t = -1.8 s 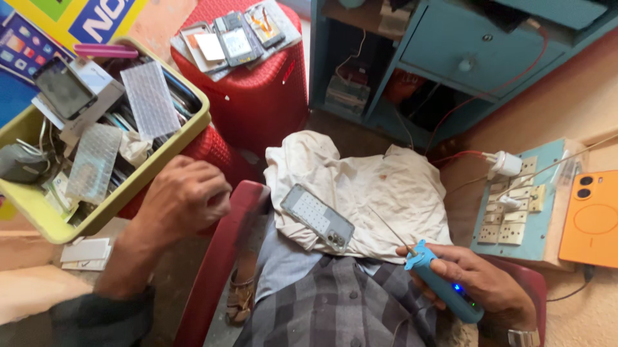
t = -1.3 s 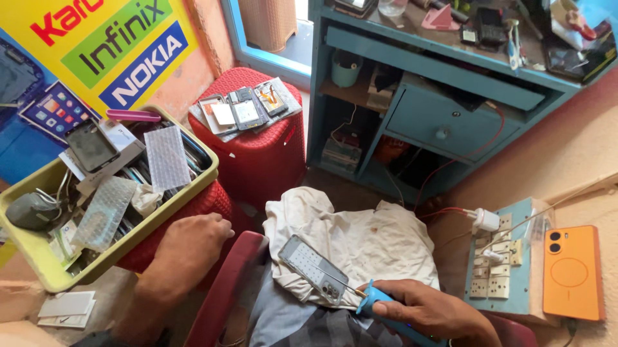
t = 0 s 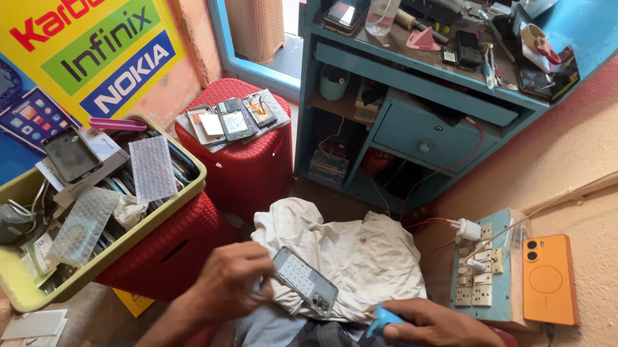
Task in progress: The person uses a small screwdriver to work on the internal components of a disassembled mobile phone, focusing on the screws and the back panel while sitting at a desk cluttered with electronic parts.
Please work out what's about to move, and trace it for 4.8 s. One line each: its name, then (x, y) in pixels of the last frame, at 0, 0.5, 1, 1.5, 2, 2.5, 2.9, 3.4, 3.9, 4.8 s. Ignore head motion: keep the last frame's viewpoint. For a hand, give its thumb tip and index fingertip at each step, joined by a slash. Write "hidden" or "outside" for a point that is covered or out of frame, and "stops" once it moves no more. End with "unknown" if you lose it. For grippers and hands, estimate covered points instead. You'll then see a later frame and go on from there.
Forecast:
gray phone back panel with white label: (305, 280) (305, 280) (314, 278) (368, 241) (361, 168) (367, 224) (367, 232) stops
blue electric screwdriver tool: (386, 322) (400, 313) (406, 306) (417, 290) (399, 212) (394, 270) (396, 278) (393, 277) (384, 281) (385, 279)
left hand: (268, 279)/(266, 276) (280, 247)/(273, 227) (308, 266)/(301, 230) (350, 238)/(353, 231) (339, 170)/(351, 166) (350, 228)/(359, 224) (348, 234)/(360, 229) (349, 238)/(360, 238) (346, 240)/(358, 238) (350, 244)/(360, 240)
right hand: (388, 326)/(371, 314) (391, 296)/(378, 292) (408, 277)/(385, 271) (416, 265)/(404, 260) (390, 201)/(402, 190) (382, 265)/(386, 261) (386, 275)/(394, 264) (384, 276)/(399, 262) (374, 277)/(389, 262) (373, 276)/(389, 261)

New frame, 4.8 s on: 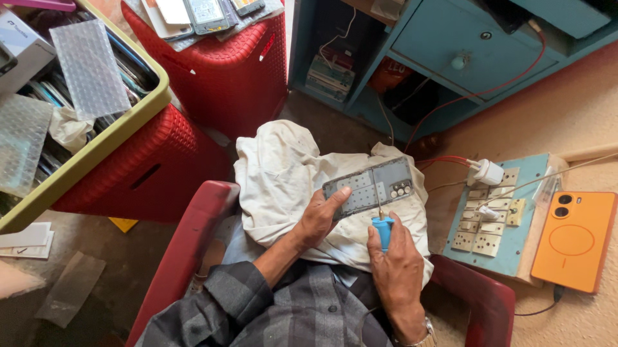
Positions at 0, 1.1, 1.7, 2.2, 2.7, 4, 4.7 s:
blue electric screwdriver tool: (383, 234) (374, 234) (374, 231) (370, 231) (367, 231) (371, 231) (365, 231)
right hand: (371, 230)/(391, 213) (364, 232)/(383, 214) (365, 225)/(386, 209) (360, 226)/(381, 211) (357, 228)/(377, 211) (363, 228)/(382, 212) (353, 231)/(374, 212)

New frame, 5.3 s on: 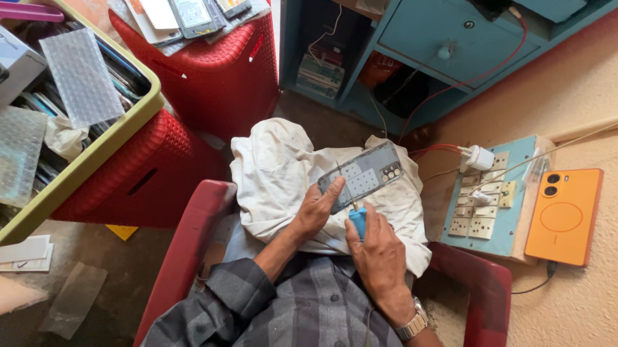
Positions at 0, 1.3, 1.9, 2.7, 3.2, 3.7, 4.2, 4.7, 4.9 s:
gray phone back panel with white label: (361, 176) (363, 176) (364, 177) (366, 180) (387, 213) (400, 215) stops
blue electric screwdriver tool: (358, 224) (356, 227) (360, 223) (361, 225) (406, 257) (435, 277) (430, 293) (425, 288) (447, 293)
left hand: (340, 181)/(353, 182) (342, 181)/(354, 185) (347, 183)/(356, 193) (349, 181)/(353, 198) (380, 210)/(375, 207) (389, 225)/(404, 208) (361, 243)/(351, 241) (348, 232)/(334, 231) (297, 176)/(286, 175)
right hand: (349, 223)/(368, 204) (345, 226)/(364, 205) (350, 223)/(369, 203) (348, 226)/(368, 205) (405, 233)/(391, 228) (424, 255)/(409, 258) (419, 280)/(397, 271) (413, 274)/(391, 262) (443, 276)/(415, 263)

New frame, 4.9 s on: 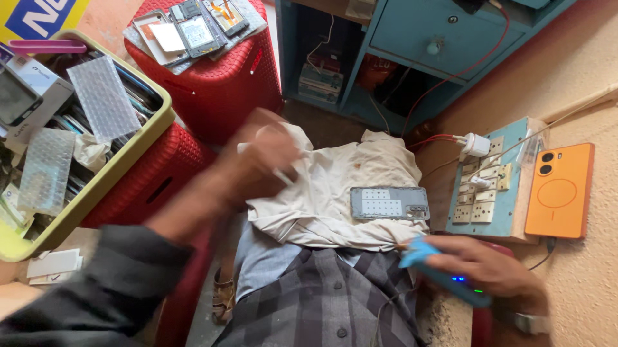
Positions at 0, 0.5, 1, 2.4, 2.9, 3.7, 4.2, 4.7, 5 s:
gray phone back panel with white label: (389, 202) (389, 202) (389, 202) (389, 202) (390, 201) (378, 172) (378, 169) stops
blue electric screwdriver tool: (440, 272) (458, 258) (409, 240) (442, 253) (434, 249) (396, 215) (386, 214) (380, 211) (380, 212)
left hand: (287, 167)/(275, 166) (199, 167)/(193, 153) (354, 217)/(352, 211) (387, 189)/(385, 186) (371, 200)/(356, 183) (353, 171)/(365, 168) stops
right hand: (435, 254)/(409, 246) (459, 235)/(426, 225) (397, 250)/(386, 222) (429, 244)/(419, 233) (430, 226)/(418, 222) (386, 210)/(399, 194) (374, 209)/(391, 194) stops

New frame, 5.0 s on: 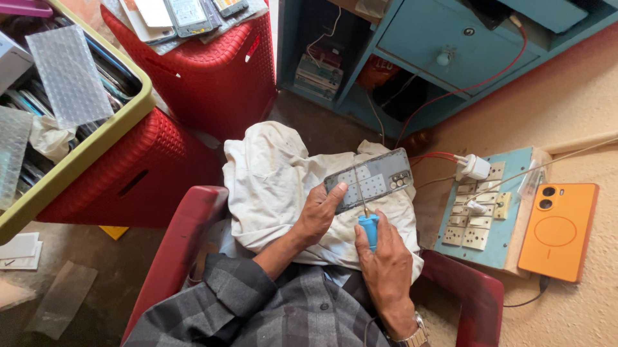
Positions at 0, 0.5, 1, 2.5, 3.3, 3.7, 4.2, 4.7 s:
gray phone back panel with white label: (368, 180) (369, 182) (369, 181) (372, 182) (374, 182) (388, 229) (416, 249) (416, 249)
blue electric screwdriver tool: (370, 232) (367, 231) (366, 231) (370, 230) (367, 229) (405, 263) (444, 283) (422, 296)
left hand: (344, 185)/(356, 182) (345, 186)/(359, 183) (344, 185)/(357, 181) (347, 185)/(359, 182) (348, 187)/(359, 183) (369, 222)/(366, 197) (382, 236)/(389, 227) (346, 249)/(334, 246)
right hand: (359, 228)/(378, 211) (356, 228)/(376, 209) (355, 229)/(375, 210) (359, 227)/(379, 210) (357, 228)/(375, 210) (401, 237)/(389, 239) (427, 263)/(412, 259) (408, 288)/(395, 265)

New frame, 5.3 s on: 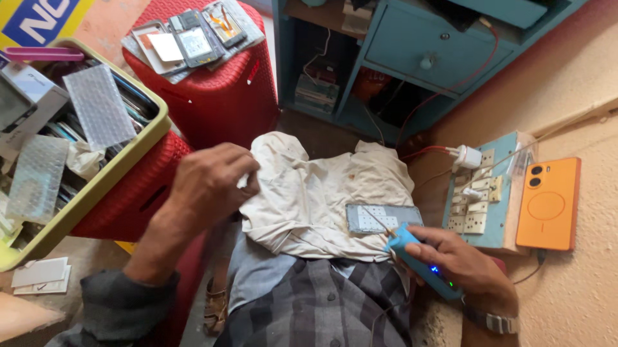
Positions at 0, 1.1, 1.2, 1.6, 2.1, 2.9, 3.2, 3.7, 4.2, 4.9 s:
gray phone back panel with white label: (383, 219) (383, 219) (383, 219) (423, 212) (379, 192) (364, 173) (359, 174) stops
blue electric screwdriver tool: (422, 262) (371, 176) (367, 178) (380, 209) (390, 208) (374, 228) (373, 228) (370, 228) (361, 229) (358, 229)
left hand: (255, 173)/(249, 171) (300, 185)/(299, 177) (320, 200)/(311, 188) (357, 212)/(355, 202) (341, 191)/(343, 187) (340, 180)/(351, 180) (339, 183)/(350, 181) (339, 184)/(348, 182) (339, 185)/(348, 178) (341, 186)/(350, 184)
right hand: (406, 245)/(396, 250) (364, 187)/(382, 174) (374, 188)/(382, 177) (362, 195)/(369, 176) (378, 206)/(387, 199) (363, 223)/(379, 209) (361, 223)/(377, 211) (358, 225)/(373, 211) (352, 226)/(368, 210) (347, 228)/(365, 209)

